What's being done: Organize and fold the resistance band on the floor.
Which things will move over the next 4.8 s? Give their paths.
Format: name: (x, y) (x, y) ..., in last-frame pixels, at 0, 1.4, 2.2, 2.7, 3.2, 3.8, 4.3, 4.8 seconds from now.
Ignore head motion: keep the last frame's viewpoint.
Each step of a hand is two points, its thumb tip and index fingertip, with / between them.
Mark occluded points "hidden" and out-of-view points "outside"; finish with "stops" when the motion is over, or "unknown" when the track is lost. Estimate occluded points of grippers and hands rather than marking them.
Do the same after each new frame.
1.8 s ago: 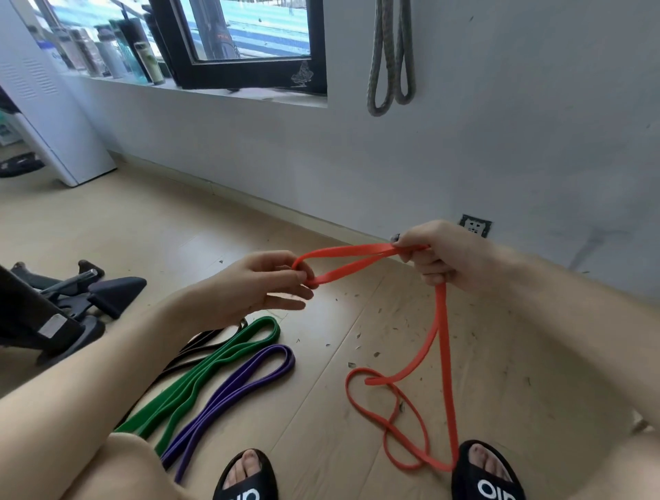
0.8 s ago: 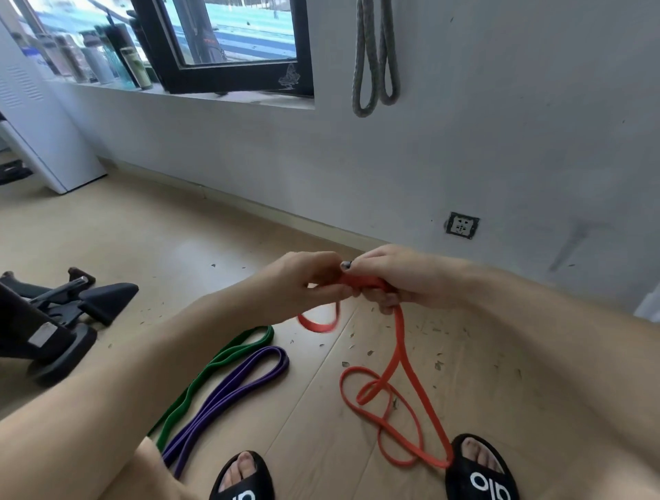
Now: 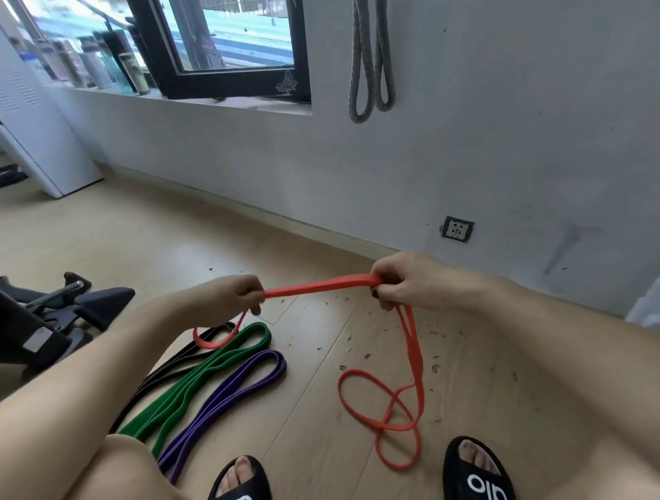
red resistance band: (409, 323) (385, 286) (346, 274) (343, 263) (351, 248) (331, 252) (329, 261) (344, 298)
left hand: (265, 294)/(264, 304) (309, 333)/(321, 307) (293, 324)/(295, 326) (317, 265)/(317, 267) (335, 292)/(337, 285) (341, 268)/(346, 278) (356, 296)/(361, 282) (362, 286)/(357, 276)
right hand: (376, 288)/(375, 297) (350, 265)/(348, 250) (361, 282)/(352, 263) (354, 289)/(352, 278) (349, 259)/(345, 249) (338, 236)/(332, 241) (329, 243)/(328, 244) (324, 222)/(327, 229)

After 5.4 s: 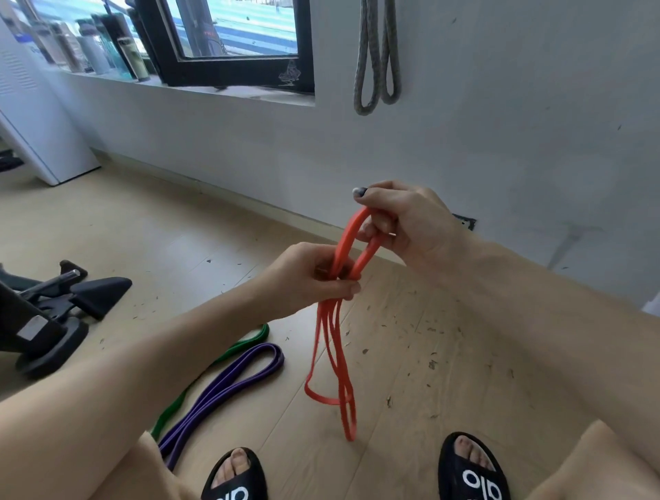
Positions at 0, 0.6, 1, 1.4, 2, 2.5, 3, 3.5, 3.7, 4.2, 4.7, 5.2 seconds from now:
red resistance band: (330, 307) (321, 265) (320, 299) (318, 304) (337, 258) (346, 274) (326, 282) (340, 278) (338, 278) (344, 261) (349, 257) (354, 252)
left hand: (355, 287)/(354, 280) (326, 276)/(329, 272) (343, 284)/(340, 285) (339, 285)/(346, 285) (329, 285)/(336, 288) (324, 297)/(334, 300) (330, 291)/(334, 295) (323, 309)/(327, 304) (321, 306)/(330, 301) (324, 298)/(335, 293) (331, 299)/(346, 294) (328, 313)/(351, 291)
right hand: (356, 196)/(352, 200) (403, 190)/(405, 194) (353, 216)/(341, 221) (318, 239)/(324, 247) (376, 205)/(386, 232) (396, 244)/(408, 268) (327, 266)/(335, 285) (340, 288)/(353, 287) (345, 279)/(357, 288) (361, 252)/(367, 265) (368, 247)/(375, 263) (369, 246)/(375, 259)

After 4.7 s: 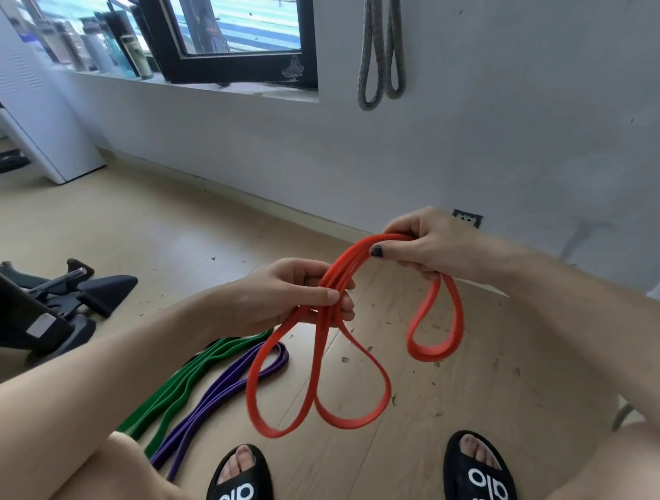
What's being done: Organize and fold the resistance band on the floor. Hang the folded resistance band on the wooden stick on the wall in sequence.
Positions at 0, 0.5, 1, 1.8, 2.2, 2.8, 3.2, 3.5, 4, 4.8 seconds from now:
red resistance band: (353, 256) (358, 251) (359, 253) (367, 186) (408, 28) outside outside outside outside outside
left hand: (335, 298)/(351, 293) (332, 313)/(355, 290) (339, 289)/(348, 294) (336, 197)/(340, 212) (385, 33)/(377, 64) outside outside outside outside outside
right hand: (372, 245)/(379, 261) (374, 244)/(379, 258) (373, 249)/(377, 258) (392, 189)/(397, 211) (440, 21)/(441, 51) outside outside outside outside outside

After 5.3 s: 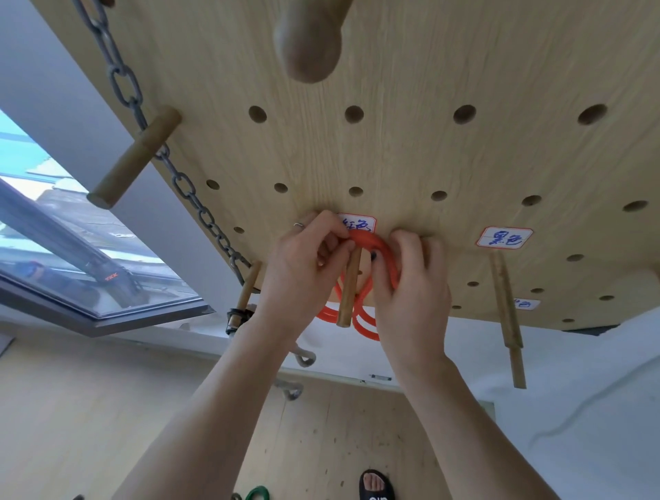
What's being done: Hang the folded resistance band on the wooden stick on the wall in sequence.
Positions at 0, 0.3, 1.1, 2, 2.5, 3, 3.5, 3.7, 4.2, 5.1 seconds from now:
left hand: (341, 244)/(342, 245) (339, 240)/(337, 238) (335, 251)/(329, 244) (335, 283)/(306, 262) (320, 278)/(311, 263) (311, 270)/(296, 269) (314, 283)/(299, 276) (312, 288)/(301, 276) (321, 284)/(304, 276) (316, 284)/(296, 279)
right hand: (382, 252)/(389, 244) (371, 253)/(375, 239) (371, 262)/(382, 242) (352, 298)/(352, 292) (340, 282)/(342, 271) (329, 266)/(350, 260) (335, 270)/(349, 267) (329, 270)/(348, 261) (334, 277)/(339, 268) (326, 277)/(338, 272)

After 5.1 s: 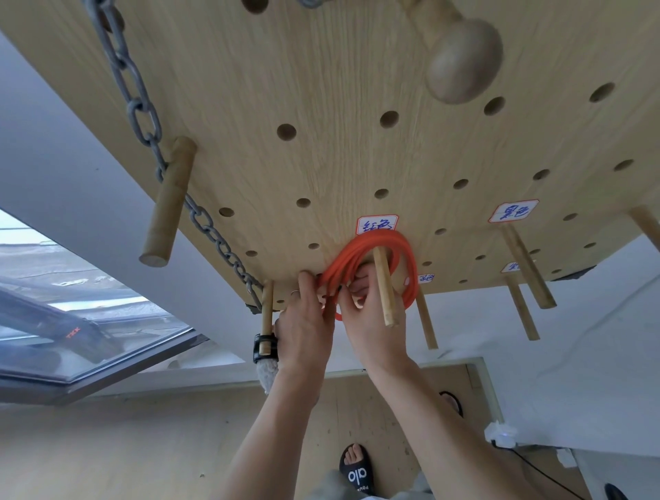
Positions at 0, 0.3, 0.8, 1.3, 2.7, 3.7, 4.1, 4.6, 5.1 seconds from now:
red resistance band: (371, 240) (372, 240) (373, 239) (378, 239) (392, 248) (388, 247) (391, 249) (389, 246) (376, 243)
left hand: (333, 290)/(311, 290) (335, 291)/(313, 290) (340, 285)/(318, 271) (344, 281)/(343, 255) (359, 257)/(386, 227) (344, 266)/(383, 227) (372, 264)/(383, 228) (377, 263)/(377, 227) (352, 268)/(351, 234)
right hand: (345, 281)/(356, 273) (346, 281)/(352, 276) (351, 281)/(351, 276) (353, 285)/(352, 267) (376, 288)/(412, 275) (381, 282)/(413, 278) (372, 284)/(413, 275) (426, 300)/(431, 288) (378, 318)/(379, 295)

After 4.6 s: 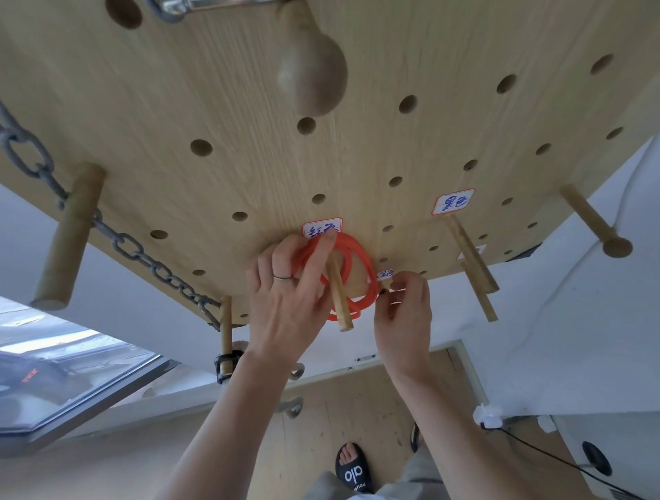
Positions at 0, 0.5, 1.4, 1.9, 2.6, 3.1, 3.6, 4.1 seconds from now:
red resistance band: (344, 247) (334, 245) (331, 245) (332, 245) (342, 249) (346, 248) (326, 249) (324, 269)
left hand: (332, 266)/(324, 231) (309, 274)/(300, 241) (301, 278)/(293, 245) (326, 274)/(294, 245) (343, 259)/(343, 235) (337, 251)/(342, 233) (274, 315)/(283, 271) (314, 490)/(310, 451)
right hand: (387, 296)/(391, 284) (343, 320)/(342, 297) (304, 339)/(307, 307) (322, 336)/(330, 301) (378, 282)/(373, 276) (374, 274)/(370, 272) (398, 307)/(392, 302) (364, 422)/(354, 410)

